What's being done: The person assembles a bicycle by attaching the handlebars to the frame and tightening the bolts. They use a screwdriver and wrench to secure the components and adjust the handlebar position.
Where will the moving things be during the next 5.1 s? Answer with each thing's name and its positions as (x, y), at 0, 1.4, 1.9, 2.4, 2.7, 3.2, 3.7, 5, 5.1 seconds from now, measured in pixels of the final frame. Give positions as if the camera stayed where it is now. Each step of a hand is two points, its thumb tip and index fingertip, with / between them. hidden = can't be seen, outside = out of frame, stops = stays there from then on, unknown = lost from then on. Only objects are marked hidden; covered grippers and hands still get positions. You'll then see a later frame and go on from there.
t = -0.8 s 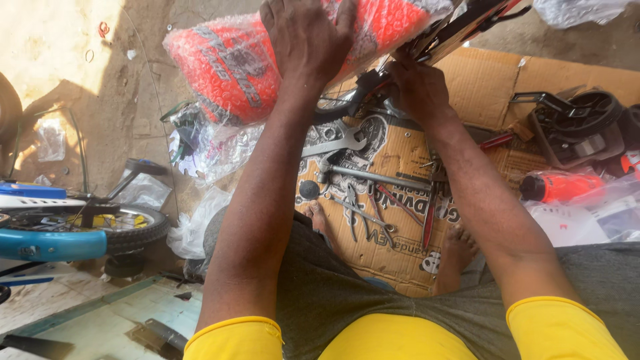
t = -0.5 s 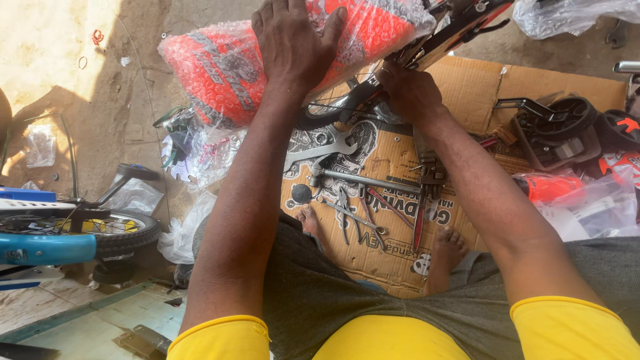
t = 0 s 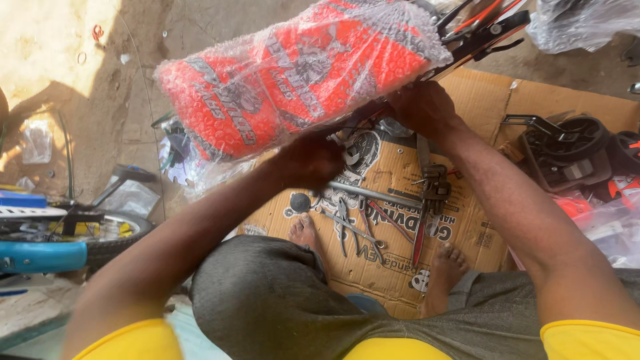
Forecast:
orange and black child's bicycle: (425, 65) (442, 26) (404, 41) (353, 72) (347, 71) (353, 92) stops
left hand: (349, 175)/(341, 172) (358, 124)/(351, 118) (344, 139)/(326, 130) (321, 155)/(317, 137) (318, 152)/(315, 128) (313, 153)/(301, 150) (310, 147)/(303, 145) (312, 144)/(315, 149) (312, 143)/(315, 149)
right hand: (379, 107)/(391, 93) outside outside outside unknown

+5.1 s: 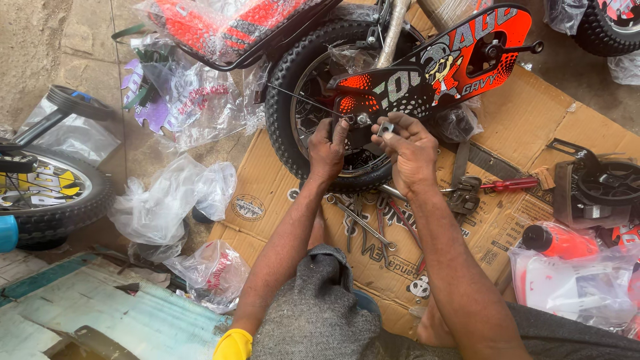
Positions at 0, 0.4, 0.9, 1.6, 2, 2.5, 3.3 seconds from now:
small square metal bracket: (385, 129) (368, 117) (360, 122) stops
black training wheel with bracket: (607, 177) (607, 177) (607, 177) (607, 177) (607, 177) (607, 177) (628, 187)
right hand: (385, 135)/(390, 115) (377, 117)/(373, 109) (367, 125)/(366, 109) (356, 128)/(350, 111) (357, 133)/(357, 105) (483, 168)/(492, 160) (611, 179)/(611, 171)

